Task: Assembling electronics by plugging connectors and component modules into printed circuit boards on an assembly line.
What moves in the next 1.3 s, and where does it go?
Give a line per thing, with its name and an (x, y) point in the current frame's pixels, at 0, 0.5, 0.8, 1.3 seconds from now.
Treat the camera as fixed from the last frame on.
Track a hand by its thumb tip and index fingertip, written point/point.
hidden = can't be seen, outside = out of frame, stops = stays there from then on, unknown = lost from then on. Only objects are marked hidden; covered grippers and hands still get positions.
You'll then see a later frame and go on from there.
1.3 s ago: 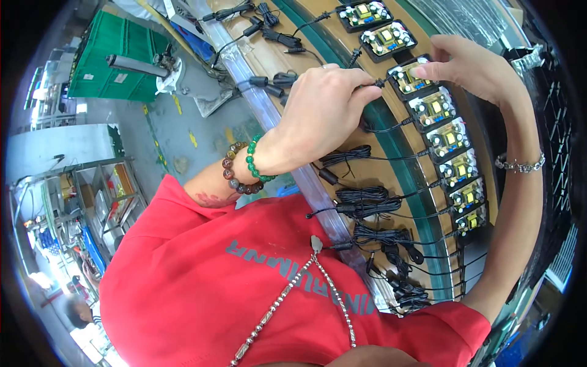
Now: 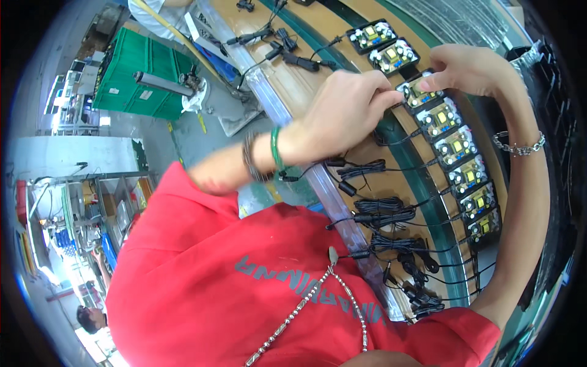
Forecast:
left hand: (397, 93)/(379, 106) (368, 78)/(373, 91) (374, 73)/(379, 93) (371, 64)/(366, 85)
right hand: (415, 82)/(441, 73) (389, 56)/(419, 50) stops

